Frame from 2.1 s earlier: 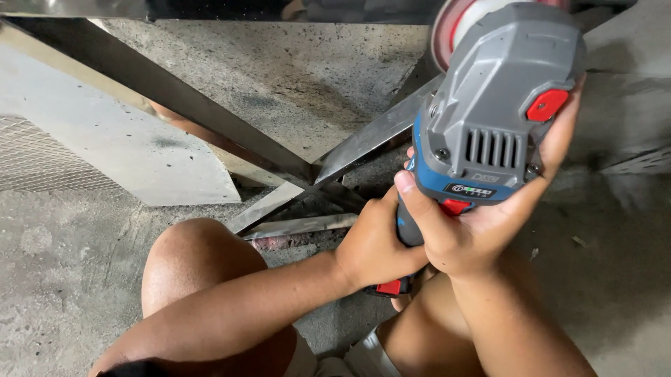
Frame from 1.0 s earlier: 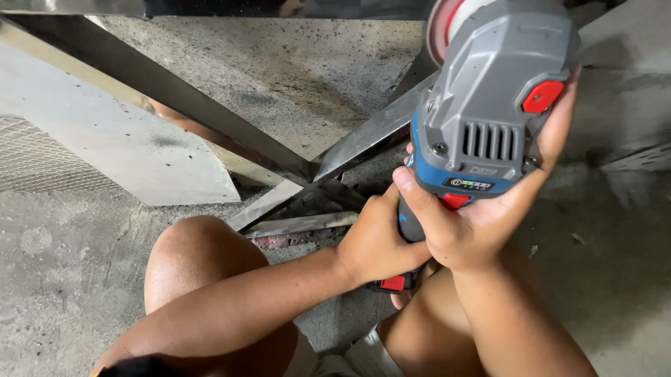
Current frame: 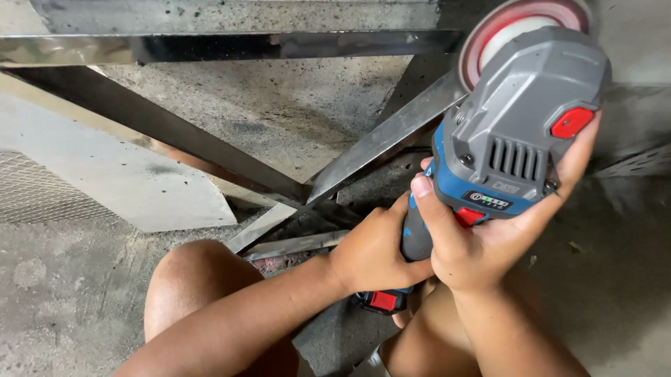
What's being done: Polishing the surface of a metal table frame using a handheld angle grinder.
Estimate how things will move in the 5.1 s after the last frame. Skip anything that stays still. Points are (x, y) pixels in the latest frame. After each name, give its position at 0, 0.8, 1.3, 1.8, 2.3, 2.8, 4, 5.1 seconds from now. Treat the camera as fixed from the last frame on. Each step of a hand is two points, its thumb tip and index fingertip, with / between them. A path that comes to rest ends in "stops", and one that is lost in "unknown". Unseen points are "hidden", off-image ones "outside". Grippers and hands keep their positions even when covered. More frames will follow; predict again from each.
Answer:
blue and gray cordless angle grinder: (499, 159) (469, 157) (464, 159) (479, 156) (481, 168) (494, 167) (431, 163) (466, 157)
left hand: (434, 263)/(426, 207) (423, 259)/(416, 212) (425, 261)/(415, 211) (437, 260)/(418, 226) (419, 262)/(414, 208) (417, 263)/(417, 213) (418, 256)/(399, 227) (423, 261)/(419, 208)
right hand: (433, 185)/(581, 128) (408, 180)/(556, 111) (405, 185)/(543, 114) (414, 178)/(563, 116) (410, 202)/(545, 139) (477, 205)/(470, 129) (412, 198)/(422, 141) (447, 191)/(458, 145)

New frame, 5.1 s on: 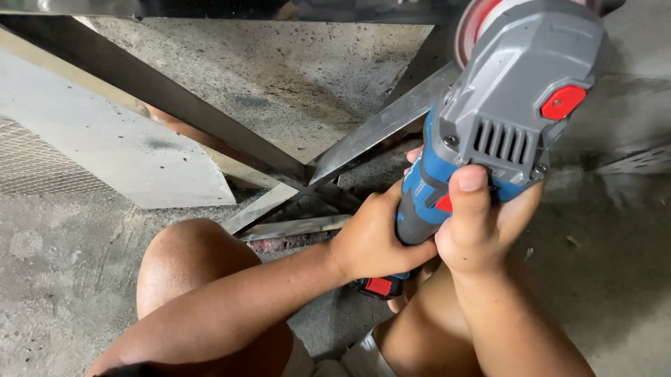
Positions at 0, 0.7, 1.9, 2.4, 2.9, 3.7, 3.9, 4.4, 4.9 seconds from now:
blue and gray cordless angle grinder: (484, 141) (450, 144) (466, 143) (456, 147) (493, 142) (471, 142) (448, 140) (464, 141) (488, 138)
left hand: (430, 248)/(428, 194) (421, 240)/(415, 187) (425, 243)/(420, 194) (427, 242)/(420, 194) (440, 245)/(435, 192) (434, 242)/(427, 188) (427, 236)/(414, 186) (430, 240)/(422, 185) (436, 244)/(428, 191)
right hand: (464, 173)/(478, 126) (430, 181)/(435, 125) (448, 178)/(459, 115) (441, 182)/(451, 121) (482, 175)/(482, 115) (460, 178)/(464, 118) (439, 179)/(451, 111) (452, 177)/(459, 119) (476, 174)/(478, 121)

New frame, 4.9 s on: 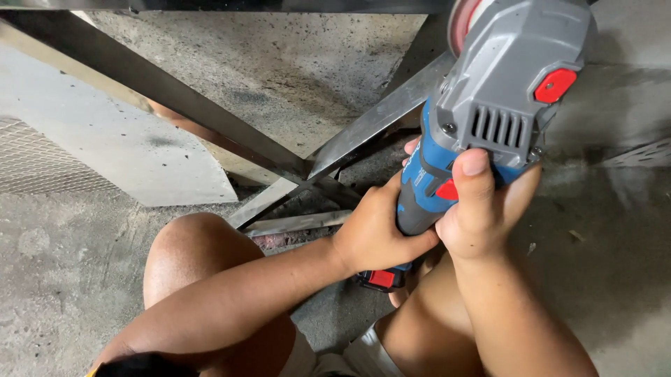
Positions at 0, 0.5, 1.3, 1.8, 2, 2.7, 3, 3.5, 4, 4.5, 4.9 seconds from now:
blue and gray cordless angle grinder: (481, 128) (454, 133) (495, 127) (484, 130) (465, 132) (471, 132) (474, 129) (452, 135) (471, 131) (495, 127) (474, 130)
right hand: (467, 160)/(470, 110) (443, 169)/(440, 118) (484, 162)/(477, 110) (469, 163)/(471, 112) (453, 166)/(454, 114) (457, 166)/(454, 110) (460, 164)/(461, 106) (436, 168)/(442, 110) (459, 166)/(473, 104) (485, 163)/(482, 113) (462, 168)/(475, 102)

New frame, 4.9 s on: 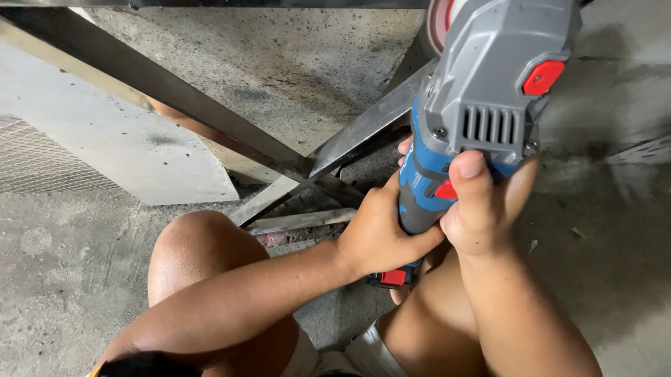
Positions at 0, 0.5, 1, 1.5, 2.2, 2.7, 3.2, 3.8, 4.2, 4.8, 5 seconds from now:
blue and gray cordless angle grinder: (473, 125) (487, 121) (498, 123) (473, 126) (474, 128) (445, 131) (432, 133) (455, 130) (456, 129) (430, 129) (433, 128)
left hand: (441, 231)/(425, 192) (431, 232)/(422, 182) (431, 230)/(422, 184) (430, 227)/(421, 179) (431, 231)/(422, 183) (423, 229)/(414, 177) (419, 228)/(405, 181) (424, 231)/(415, 182) (426, 232)/(416, 186) (418, 226)/(405, 176) (417, 227)/(403, 177)
right hand: (461, 161)/(473, 96) (481, 154)/(472, 106) (492, 155)/(477, 107) (467, 158)/(461, 107) (469, 159)/(467, 109) (439, 163)/(451, 103) (423, 164)/(446, 93) (448, 161)/(466, 98) (448, 160)/(480, 97) (422, 160)/(441, 98) (425, 161)/(435, 102)

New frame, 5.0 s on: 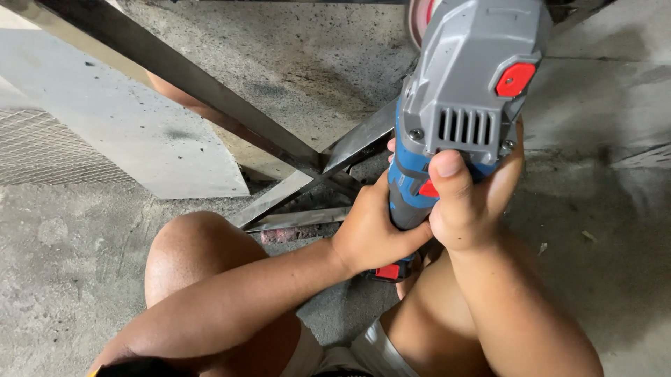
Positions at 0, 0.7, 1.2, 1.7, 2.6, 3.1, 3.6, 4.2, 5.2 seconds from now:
blue and gray cordless angle grinder: (449, 127) (467, 123) (450, 125) (470, 122) (459, 121) (471, 118) (460, 119) (471, 120) (454, 125)
right hand: (441, 160)/(452, 101) (457, 154)/(488, 94) (442, 157)/(465, 91) (461, 156)/(480, 94) (452, 154)/(481, 83) (460, 152)/(474, 88) (452, 154)/(488, 83) (463, 155)/(468, 98) (452, 158)/(477, 88)

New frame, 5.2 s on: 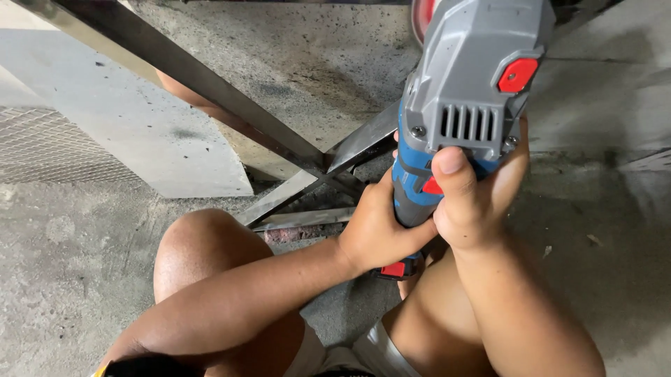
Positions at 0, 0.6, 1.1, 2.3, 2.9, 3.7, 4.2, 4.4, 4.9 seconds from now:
blue and gray cordless angle grinder: (452, 124) (475, 121) (467, 126) (463, 127) (448, 129) (468, 127) (459, 127) stops
right hand: (450, 156)/(474, 86) (466, 151)/(481, 95) (458, 155)/(478, 99) (454, 156)/(483, 91) (444, 160)/(472, 96) (460, 157)/(485, 95) (452, 157)/(484, 91) (448, 157)/(478, 92) (449, 161)/(470, 96)

